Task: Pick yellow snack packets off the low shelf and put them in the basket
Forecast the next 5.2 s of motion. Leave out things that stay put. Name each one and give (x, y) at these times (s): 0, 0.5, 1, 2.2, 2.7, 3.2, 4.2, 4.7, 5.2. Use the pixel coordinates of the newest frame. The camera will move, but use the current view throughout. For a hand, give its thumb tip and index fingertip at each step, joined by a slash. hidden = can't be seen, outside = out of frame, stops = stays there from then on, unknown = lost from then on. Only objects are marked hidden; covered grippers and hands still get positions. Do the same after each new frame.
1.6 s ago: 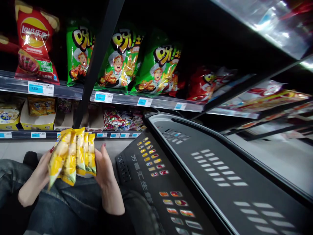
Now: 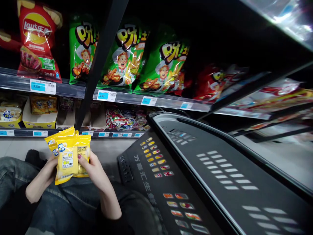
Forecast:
yellow snack packet: (68, 158) (98, 145) (151, 173) (94, 146) (71, 161) (103, 177) hidden hidden hidden
yellow snack packet: hidden (66, 155) (69, 157) (69, 156) (75, 173) (82, 193) (79, 182) (78, 177) (79, 176)
yellow snack packet: (55, 145) (54, 140) (58, 140) (58, 142) (61, 144) (80, 160) hidden hidden hidden
left hand: (66, 156)/(65, 152) (64, 153)/(64, 145) (65, 155)/(66, 148) (69, 153)/(61, 141) (70, 160)/(66, 147) (83, 176)/(82, 163) unknown
right hand: (77, 154)/(73, 149) (106, 146)/(101, 144) (126, 153)/(123, 160) (91, 157)/(88, 161) (65, 164)/(74, 144) (124, 174)/(130, 183) (185, 159)/(180, 154) unknown

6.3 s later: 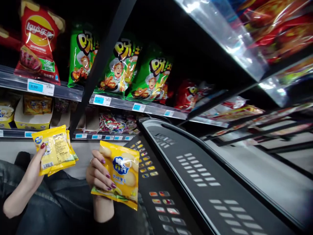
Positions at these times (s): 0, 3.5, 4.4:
yellow snack packet: (53, 150) (73, 171) (71, 163)
left hand: (46, 146)/(51, 141) (72, 167)/(71, 159) (59, 151)/(63, 147)

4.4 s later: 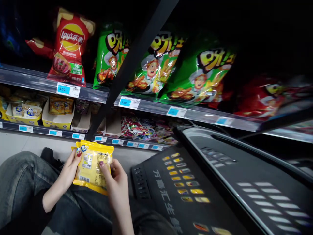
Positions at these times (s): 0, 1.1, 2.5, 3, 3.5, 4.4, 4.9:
yellow snack packet: (93, 166) (85, 163) hidden hidden hidden hidden hidden
yellow snack packet: hidden hidden (85, 164) (86, 165) (89, 166) (87, 157) (87, 168)
yellow snack packet: hidden hidden hidden hidden (93, 144) (83, 143) (86, 147)
left hand: (81, 152)/(84, 149) (77, 151)/(77, 147) (86, 153)/(82, 148) (86, 154)/(81, 149) (83, 153)/(83, 149) (78, 151)/(81, 150) (79, 150)/(84, 152)
right hand: (101, 161)/(102, 165) (85, 168)/(97, 161) unknown

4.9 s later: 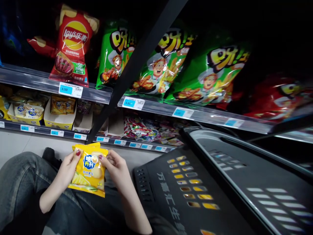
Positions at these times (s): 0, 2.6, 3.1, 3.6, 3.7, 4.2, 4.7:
yellow snack packet: (88, 148) (101, 184) (85, 171) (91, 168) (92, 168) (97, 179) (96, 179)
left hand: (81, 151)/(86, 153) (96, 179)/(87, 148) (80, 152)/(79, 157) (96, 173)/(95, 157) (94, 173)/(94, 161) (94, 169)/(98, 174) (92, 166)/(100, 171)

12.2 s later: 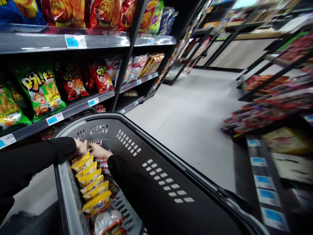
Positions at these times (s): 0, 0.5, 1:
right hand: (86, 150)/(85, 147) (88, 159)/(88, 157) (85, 155)/(84, 151)

